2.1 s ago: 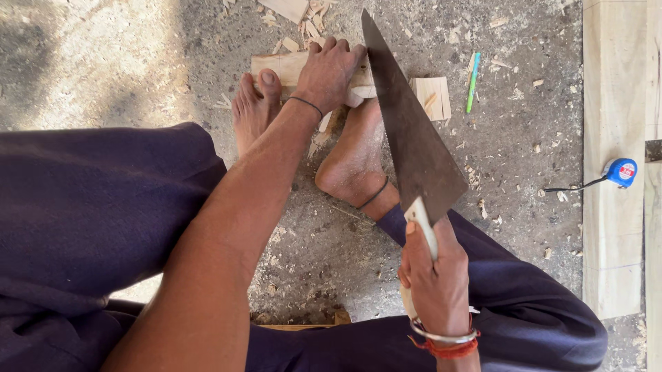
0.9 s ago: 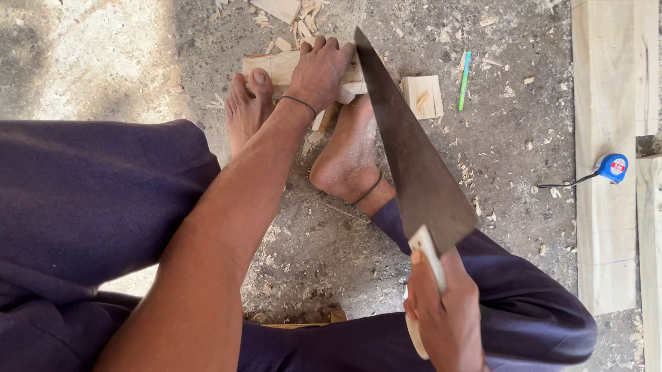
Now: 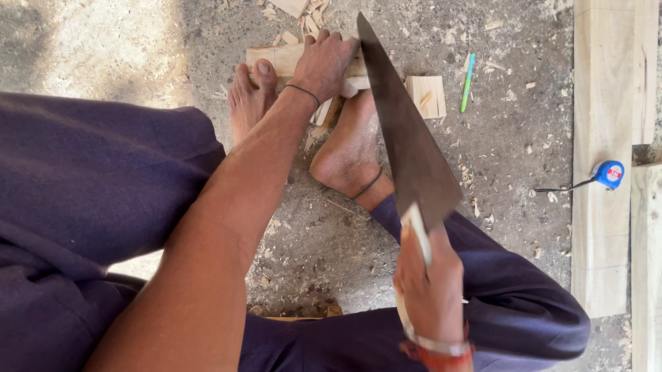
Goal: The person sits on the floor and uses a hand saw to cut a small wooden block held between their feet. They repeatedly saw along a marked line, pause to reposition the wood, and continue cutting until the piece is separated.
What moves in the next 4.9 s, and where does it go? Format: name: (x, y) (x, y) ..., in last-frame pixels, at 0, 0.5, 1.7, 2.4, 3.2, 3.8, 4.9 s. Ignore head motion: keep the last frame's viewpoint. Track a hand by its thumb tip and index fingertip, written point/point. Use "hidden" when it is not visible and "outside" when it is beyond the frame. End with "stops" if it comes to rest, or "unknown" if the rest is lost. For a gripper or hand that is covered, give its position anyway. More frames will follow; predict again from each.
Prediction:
hand saw with white handle: (416, 163) (402, 119) (431, 196) (419, 158) (406, 131) (415, 154) (411, 156)
left hand: (341, 91)/(350, 48) (341, 92)/(351, 46) (337, 72)/(343, 33) (340, 67)/(343, 39) stops
right hand: (409, 231)/(411, 217) (395, 186)/(395, 186) (426, 263)/(420, 249) (415, 224)/(413, 220) (402, 199)/(401, 195) (412, 230)/(416, 216) (413, 223)/(412, 231)

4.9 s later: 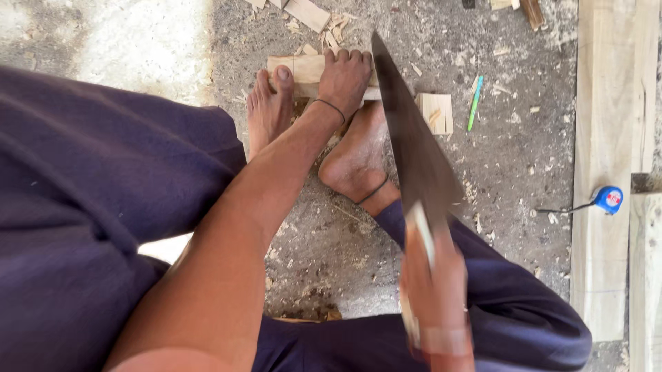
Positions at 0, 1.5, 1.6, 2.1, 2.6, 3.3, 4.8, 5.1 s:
hand saw with white handle: (419, 167) (411, 121) (408, 119) (404, 110) (411, 127) (441, 215) (410, 141) (430, 190)
left hand: (355, 77)/(360, 55) (352, 81)/(358, 52) (351, 84)/(357, 53) (351, 87)/(356, 56) (353, 80)/(359, 54) (351, 88)/(355, 57) (353, 103)/(356, 64) (349, 89)/(354, 62)
right hand: (418, 232)/(417, 240) (405, 185)/(404, 197) (404, 191)/(404, 204) (394, 169)/(395, 181) (403, 187)/(403, 196) (443, 287)/(437, 264) (405, 204)/(405, 211) (428, 255)/(424, 268)

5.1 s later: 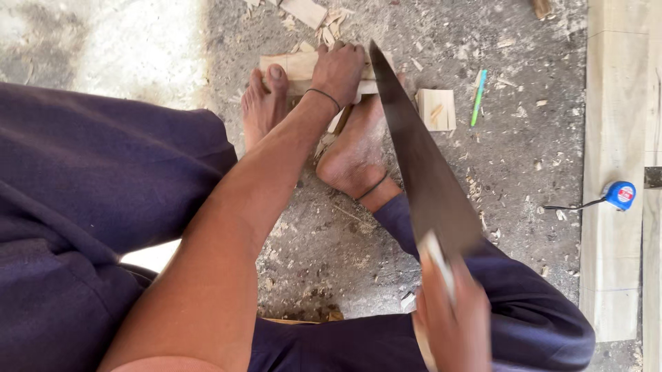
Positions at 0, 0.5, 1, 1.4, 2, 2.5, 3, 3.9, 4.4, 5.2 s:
hand saw with white handle: (431, 189) (440, 222) (441, 225) (420, 174) (413, 133) (419, 159) (433, 192) (411, 143) (410, 187) (391, 129)
oblong pale wooden block: (311, 70) (314, 69) (317, 69) (316, 69) (316, 68) (313, 69) (313, 69) (313, 68) (291, 65) (343, 65)
left hand: (349, 86)/(354, 58) (353, 89)/(355, 57) (355, 79)/(356, 57) (353, 87)/(357, 59) (353, 85)/(354, 56) (352, 90)/(353, 60) (353, 88)/(354, 59) (351, 89)/(351, 63) (342, 95)/(340, 57) (339, 90)/(342, 58)
right hand: (429, 256)/(426, 269) (431, 283)/(424, 273) (427, 290)/(423, 276) (414, 240)/(411, 247) (414, 208)/(408, 217) (418, 231)/(418, 225) (425, 264)/(417, 251) (402, 212)/(407, 194) (404, 251)/(400, 233) (382, 191)/(397, 165)

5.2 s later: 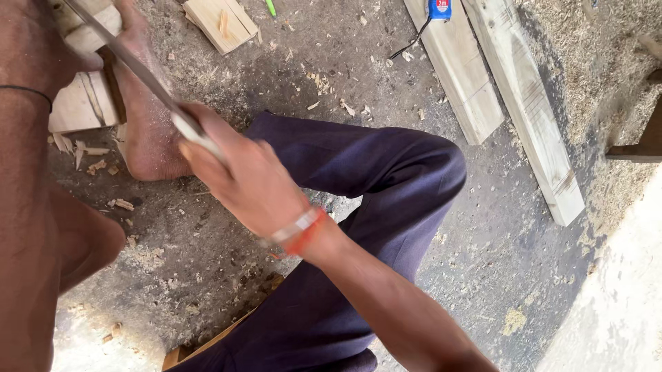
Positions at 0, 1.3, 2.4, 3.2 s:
hand saw with white handle: (150, 83) (268, 134) (331, 116) (302, 123)
oblong pale wooden block: (83, 23) (46, 52) (36, 54) (44, 37)
left hand: (108, 58)/(71, 14) (129, 55)/(91, 14) (87, 31)/outside (122, 42)/outside
right hand: (203, 159)/(200, 119) (321, 195)/(314, 188) (369, 184)/(363, 157) (350, 207)/(344, 178)

